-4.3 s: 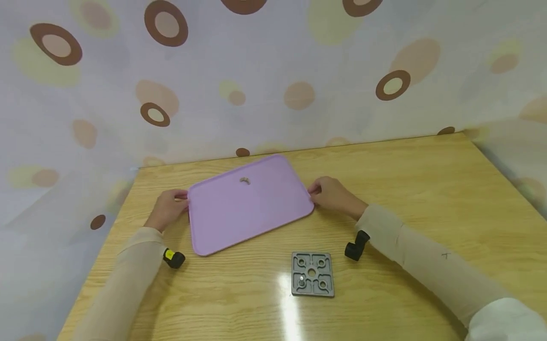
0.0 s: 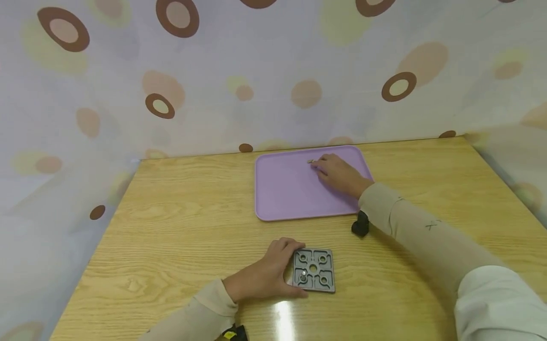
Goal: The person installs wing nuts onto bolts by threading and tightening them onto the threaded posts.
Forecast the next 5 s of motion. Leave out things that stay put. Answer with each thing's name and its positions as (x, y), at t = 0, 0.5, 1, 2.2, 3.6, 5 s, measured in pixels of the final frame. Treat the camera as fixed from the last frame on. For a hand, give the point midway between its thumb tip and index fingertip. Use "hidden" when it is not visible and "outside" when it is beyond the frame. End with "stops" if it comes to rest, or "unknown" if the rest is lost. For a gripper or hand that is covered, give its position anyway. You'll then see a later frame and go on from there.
small metal wing nut: (312, 163) (314, 165) hidden hidden (303, 265) (304, 268)
right hand: (319, 169) (321, 168) (326, 167) (332, 167) (312, 261) (314, 265)

